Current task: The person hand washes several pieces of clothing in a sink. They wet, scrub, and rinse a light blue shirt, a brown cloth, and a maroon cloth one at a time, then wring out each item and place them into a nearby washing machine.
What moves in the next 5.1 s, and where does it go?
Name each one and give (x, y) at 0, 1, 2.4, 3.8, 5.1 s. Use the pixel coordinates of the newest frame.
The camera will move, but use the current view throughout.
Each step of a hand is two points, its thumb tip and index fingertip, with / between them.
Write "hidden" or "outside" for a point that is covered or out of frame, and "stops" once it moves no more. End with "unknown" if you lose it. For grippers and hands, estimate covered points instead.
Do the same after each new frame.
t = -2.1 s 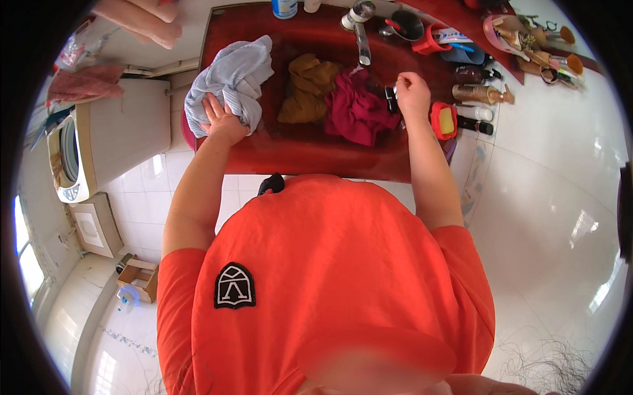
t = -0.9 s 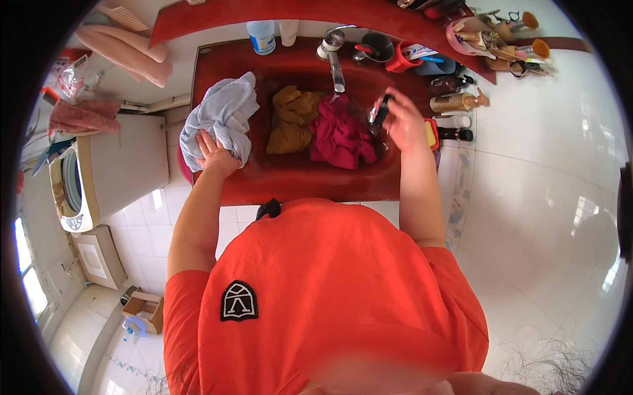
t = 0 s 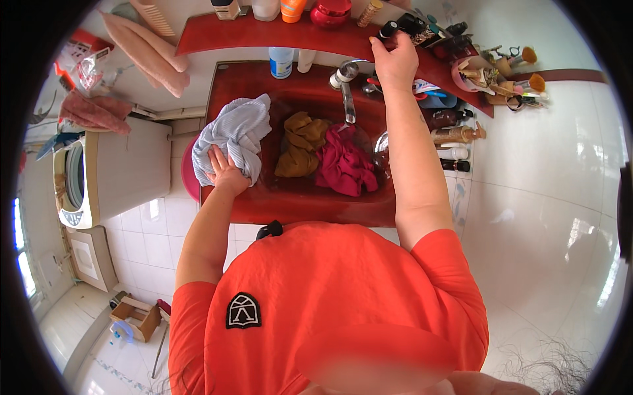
maroon cloth: (345, 163) (345, 163) (345, 159) (357, 162) (353, 153)
right hand: (373, 39)/(386, 34) (397, 30)/(391, 18) (321, 172)/(338, 140) (319, 160)/(328, 156) (315, 159)/(316, 136)

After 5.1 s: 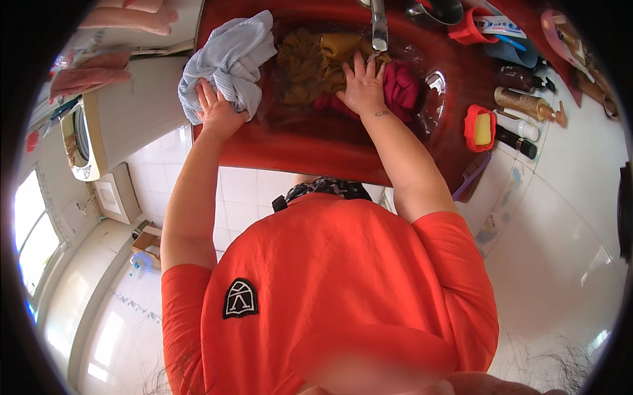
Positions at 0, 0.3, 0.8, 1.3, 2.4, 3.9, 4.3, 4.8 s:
mustard brown garment: (316, 65) (333, 72) (337, 94) (348, 70) (308, 72) (329, 80) (358, 88) (317, 68)
maroon cloth: (388, 91) (374, 104) (381, 113) (403, 111) (398, 125) stops
left hand: (245, 113)/(218, 79) (293, 116)/(281, 81) (313, 72)/(321, 77) (275, 50)/(263, 68) (226, 56)/(234, 23) (271, 82)/(272, 62) (353, 94)/(358, 70) (274, 26)/(278, 16)
right hand: (340, 91)/(344, 63) (379, 75)/(399, 60) (347, 128)/(339, 104) (414, 108)/(427, 90) (347, 92)/(355, 88) (389, 66)/(385, 65) (356, 93)/(362, 82) (366, 78)/(371, 67)

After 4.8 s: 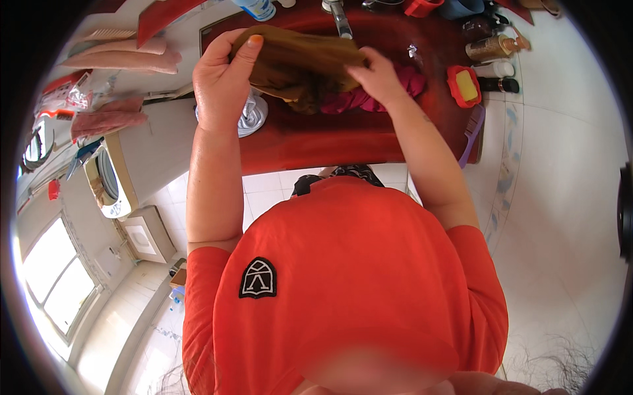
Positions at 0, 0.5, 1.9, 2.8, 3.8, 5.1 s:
mustard brown garment: (300, 65) (278, 36) (321, 60) (337, 74) (332, 80) (302, 50)
left hand: (257, 38)/(258, 32) (185, 52)/(195, 45) (340, 101)/(325, 62) (307, 76)/(295, 53) (313, 88)/(321, 71) (270, 71)/(253, 49)
right hand: (346, 68)/(348, 59) outside (347, 78)/(340, 65) (389, 83)/(388, 69) (354, 85)/(350, 69) (362, 28)/(349, 20)

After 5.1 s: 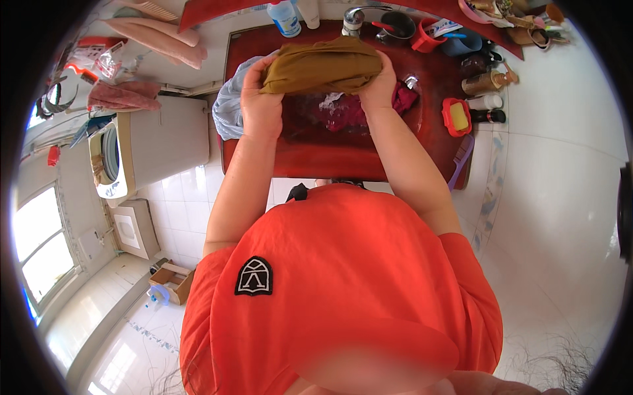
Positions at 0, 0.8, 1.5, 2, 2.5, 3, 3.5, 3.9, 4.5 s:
mustard brown garment: (322, 67) (338, 82) (348, 74) (382, 79) (358, 103) (340, 83) (365, 90) (362, 86) (346, 85)
left hand: (294, 79)/(283, 58) (309, 67)/(327, 62) (319, 56)/(320, 46) (380, 106)/(391, 96) (375, 145)/(380, 137) (309, 56)/(314, 38) (370, 149)/(386, 137) (379, 145)/(389, 134) (316, 64)/(332, 64)
right hand: (374, 57)/(365, 48) (355, 79)/(354, 59) (381, 68)/(366, 57) (385, 33)/(361, 47) (346, 84)/(343, 90) (397, 73)/(337, 65) (377, 73)/(341, 76) (361, 66)/(350, 71) (342, 78)/(347, 52)

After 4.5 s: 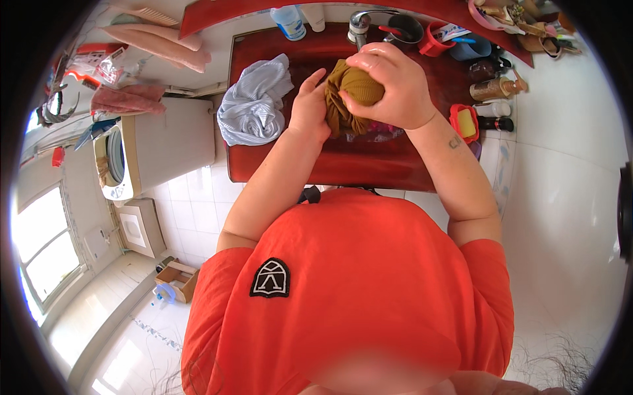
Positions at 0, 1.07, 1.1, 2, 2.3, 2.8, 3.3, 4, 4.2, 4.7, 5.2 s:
mustard brown garment: (351, 95) (362, 93) (365, 97) (400, 116) (401, 123) (324, 101) (173, 153) (120, 220) (128, 219) (109, 229) (78, 172)
left hand: (320, 72)/(337, 71) (336, 93)/(336, 68) (347, 103)/(352, 79) (432, 177)/(434, 172) (412, 138)/(414, 130) (273, 96)/(276, 83) (109, 156)/(118, 132) (89, 236)/(84, 207) (100, 230)/(96, 205) (150, 184)/(156, 176) (151, 160)/(167, 148)
right hand: (347, 90)/(352, 63) (425, 80)/(390, 74) (423, 80)/(389, 76) (378, 95)/(372, 101) (383, 84)/(374, 91) (369, 117)/(358, 77) (236, 148)/(238, 88) (130, 199)/(118, 173) (126, 199)/(124, 188) (73, 216)/(78, 217) unknown

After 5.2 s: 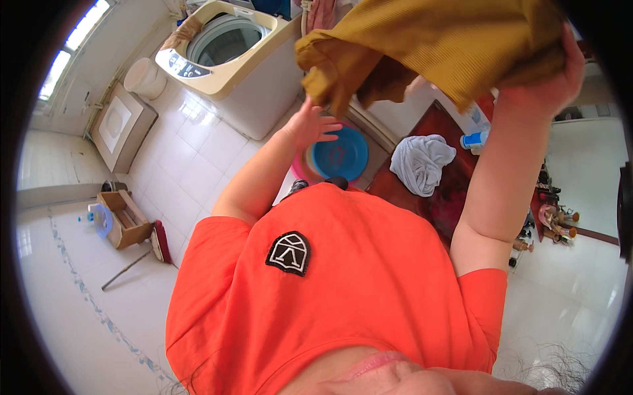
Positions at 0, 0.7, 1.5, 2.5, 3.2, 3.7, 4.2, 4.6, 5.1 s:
mustard brown garment: (430, 47) (315, 82) (330, 66) (353, 89) (349, 88) (269, 113) (241, 48) (238, 69) (241, 70)
left hand: (319, 98)/(334, 107) (294, 10)/(280, 12) outside (374, 44)/(378, 43) (337, 92)/(346, 75) (262, 88)/(280, 80) (219, 26)/(229, 20) (229, 88)/(234, 69) (231, 81)/(231, 74)

